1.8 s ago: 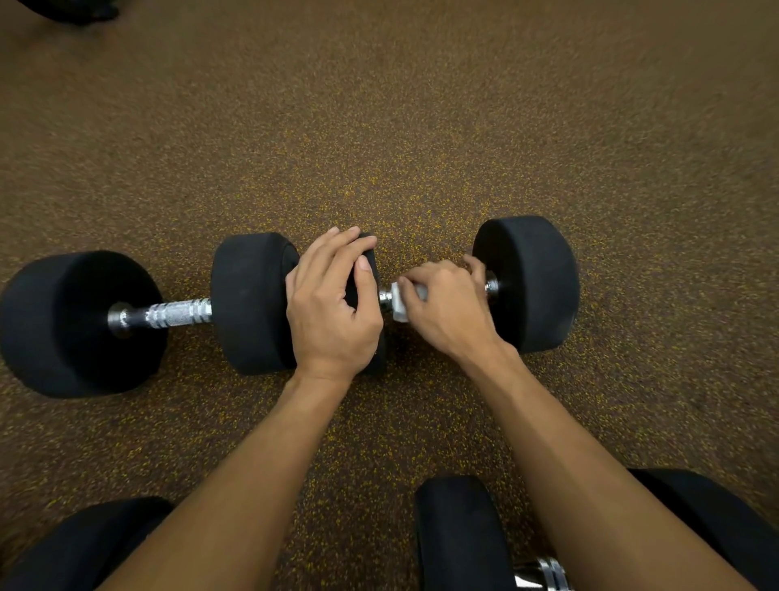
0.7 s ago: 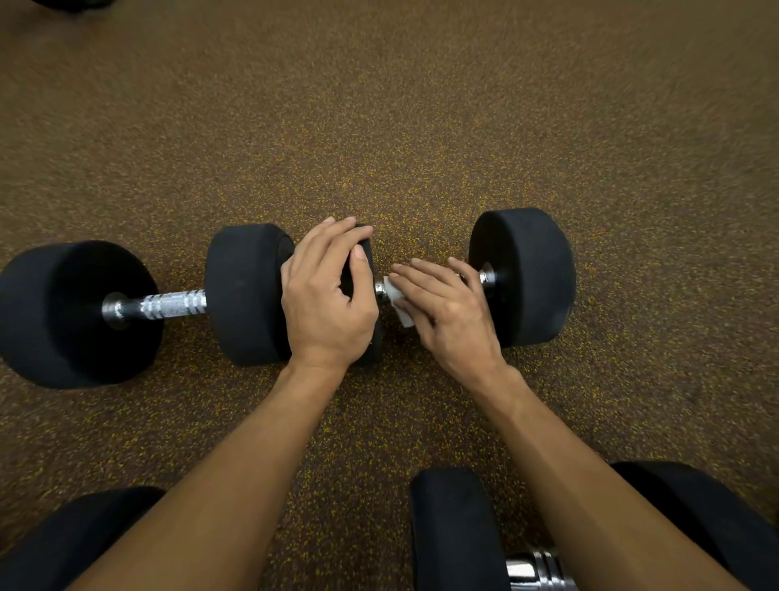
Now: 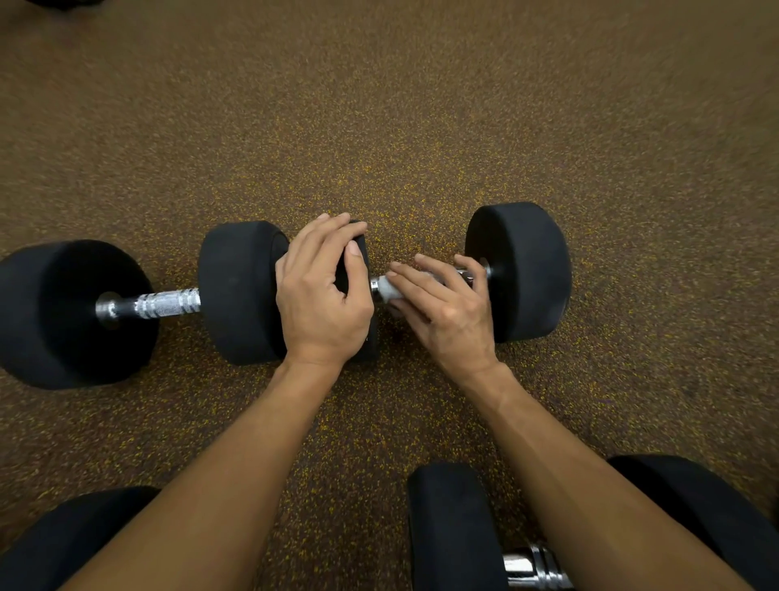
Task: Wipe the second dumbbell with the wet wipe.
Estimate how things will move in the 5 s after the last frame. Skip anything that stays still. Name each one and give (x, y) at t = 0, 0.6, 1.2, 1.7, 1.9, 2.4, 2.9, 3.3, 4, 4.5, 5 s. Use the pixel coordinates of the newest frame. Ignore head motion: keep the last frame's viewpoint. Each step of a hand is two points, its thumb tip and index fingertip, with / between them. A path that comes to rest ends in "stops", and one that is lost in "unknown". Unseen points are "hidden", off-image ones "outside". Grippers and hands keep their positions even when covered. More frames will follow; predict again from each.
right hand: (399, 289)/(397, 268) (395, 286)/(390, 270) (397, 288)/(390, 264) (402, 287)/(395, 265) (386, 287)/(380, 269) (397, 282)/(391, 271) (387, 277)/(382, 274) (388, 268)/(385, 274) (379, 264)/(376, 276) (378, 276)/(373, 276) (384, 280)/(380, 276)

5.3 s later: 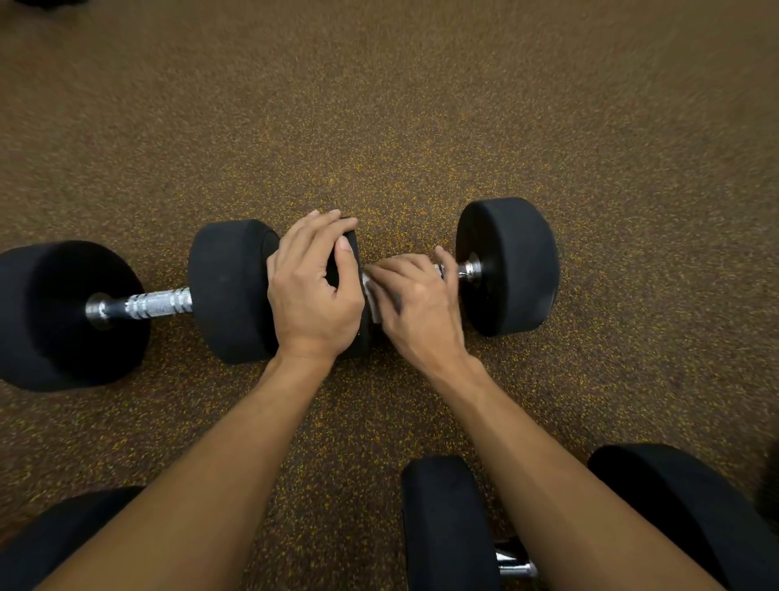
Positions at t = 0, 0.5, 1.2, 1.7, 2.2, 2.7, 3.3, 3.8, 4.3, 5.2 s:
white wet wipe: (374, 297) (397, 294) (368, 285) (375, 295) (389, 289) (377, 292) (386, 290) (402, 288) (398, 287) (412, 287)
right hand: (376, 278)/(371, 271) (403, 275)/(397, 262) (376, 261)/(376, 280) (377, 281)/(370, 268) (393, 289)/(389, 263) (380, 288)/(376, 264) (391, 282)/(378, 264) (407, 277)/(405, 259) (402, 269)/(397, 262) (419, 269)/(413, 259)

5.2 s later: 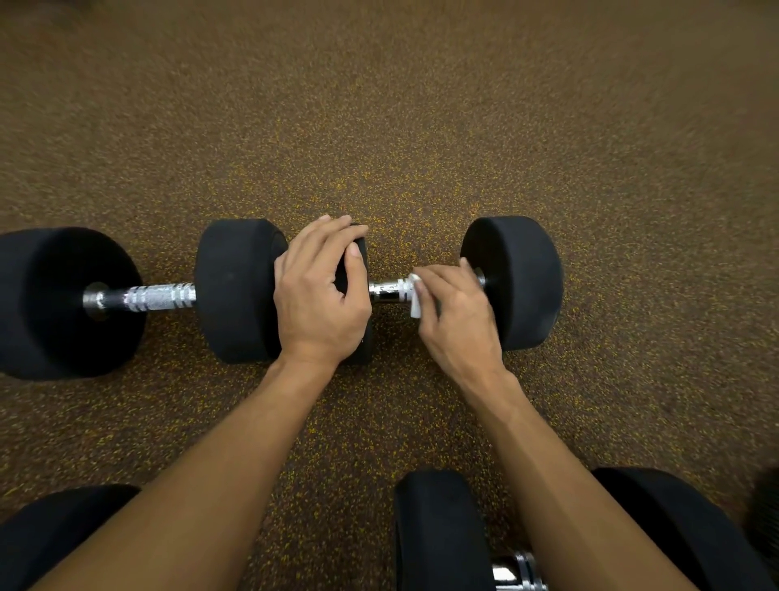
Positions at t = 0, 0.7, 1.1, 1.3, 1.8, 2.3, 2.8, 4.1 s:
white wet wipe: (416, 297) (409, 298) (405, 300) (413, 300) (414, 299) (411, 295) (406, 291) (429, 325)
left hand: (347, 245)/(360, 229) (347, 246)/(360, 228) (347, 245)/(360, 228) (347, 244)/(360, 227) (348, 246)/(360, 228) (348, 246)/(359, 227) (348, 246)/(360, 229) (367, 254)/(380, 233)
right hand: (424, 280)/(418, 269) (418, 288)/(417, 267) (414, 290)/(412, 267) (423, 289)/(425, 267) (427, 293)/(427, 269) (426, 283)/(421, 270) (419, 274)/(412, 275) (450, 294)/(447, 275)

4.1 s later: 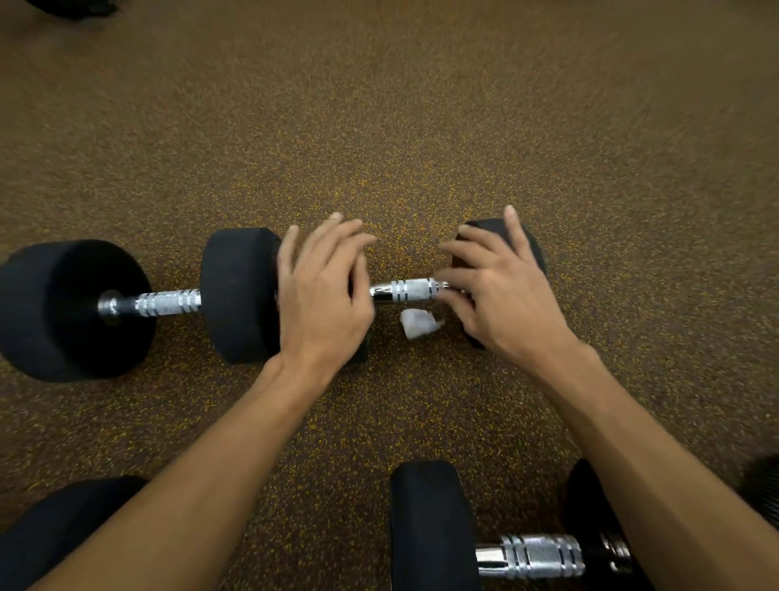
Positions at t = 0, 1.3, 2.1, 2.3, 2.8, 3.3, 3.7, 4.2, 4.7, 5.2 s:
white wet wipe: (420, 323) (435, 341) (450, 301) (440, 300) (437, 294) (431, 296) (433, 296) (429, 295) (432, 294) (442, 293)
left hand: (358, 257)/(370, 238) (434, 349)/(430, 336) (429, 298)/(434, 298) (424, 296)/(424, 297) (437, 296)/(434, 278) (407, 288)/(409, 281) (424, 300)/(411, 294) (417, 290)/(412, 289) (421, 296)/(405, 289) (438, 303)/(420, 280)
right hand: (438, 294)/(436, 276) (482, 236)/(473, 226) stops

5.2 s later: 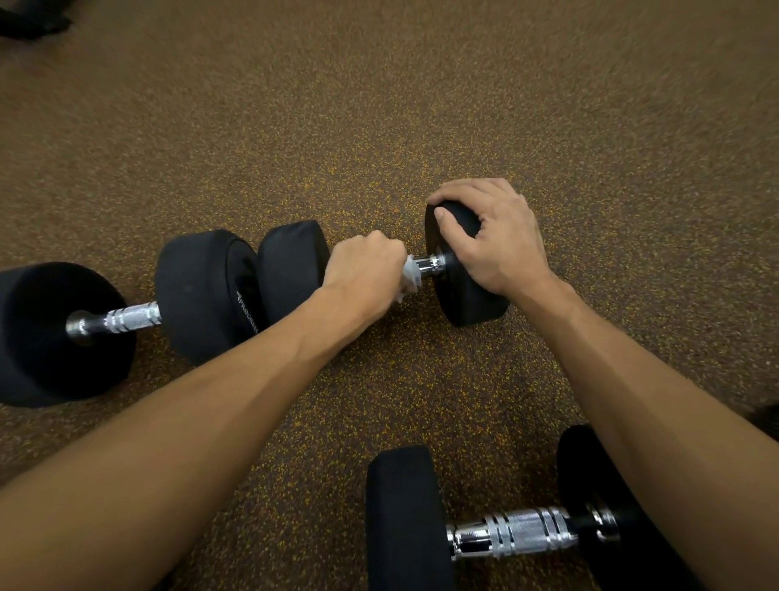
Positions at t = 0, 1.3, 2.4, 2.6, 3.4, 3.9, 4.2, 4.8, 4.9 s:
white wet wipe: (410, 275) (426, 274) (430, 275) (432, 267) (429, 274) (430, 271) (423, 270) stops
left hand: (409, 285)/(389, 264) (420, 258)/(421, 250) (436, 268)/(428, 245) (434, 251)/(429, 250) (426, 259)/(425, 249) (430, 270)/(427, 251) (422, 278)/(416, 257) (430, 281)/(419, 262) (426, 283)/(415, 262)

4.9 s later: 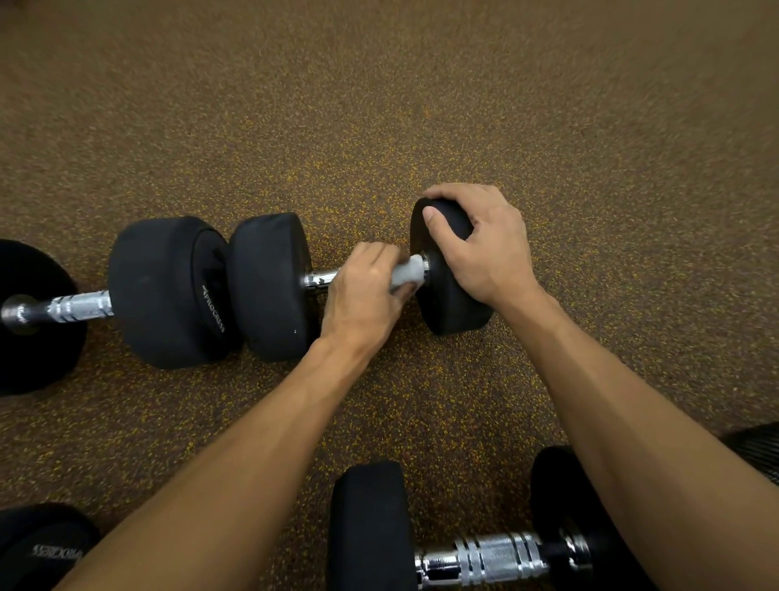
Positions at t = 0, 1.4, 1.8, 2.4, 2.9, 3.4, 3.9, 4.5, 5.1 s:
left hand: (409, 289)/(399, 266) (411, 256)/(406, 249) (418, 247)/(412, 253) (422, 259)/(420, 253) (403, 248)/(401, 255) (422, 250)/(417, 252) (422, 264)/(415, 249) (423, 272)/(416, 246) (419, 272)/(415, 245)

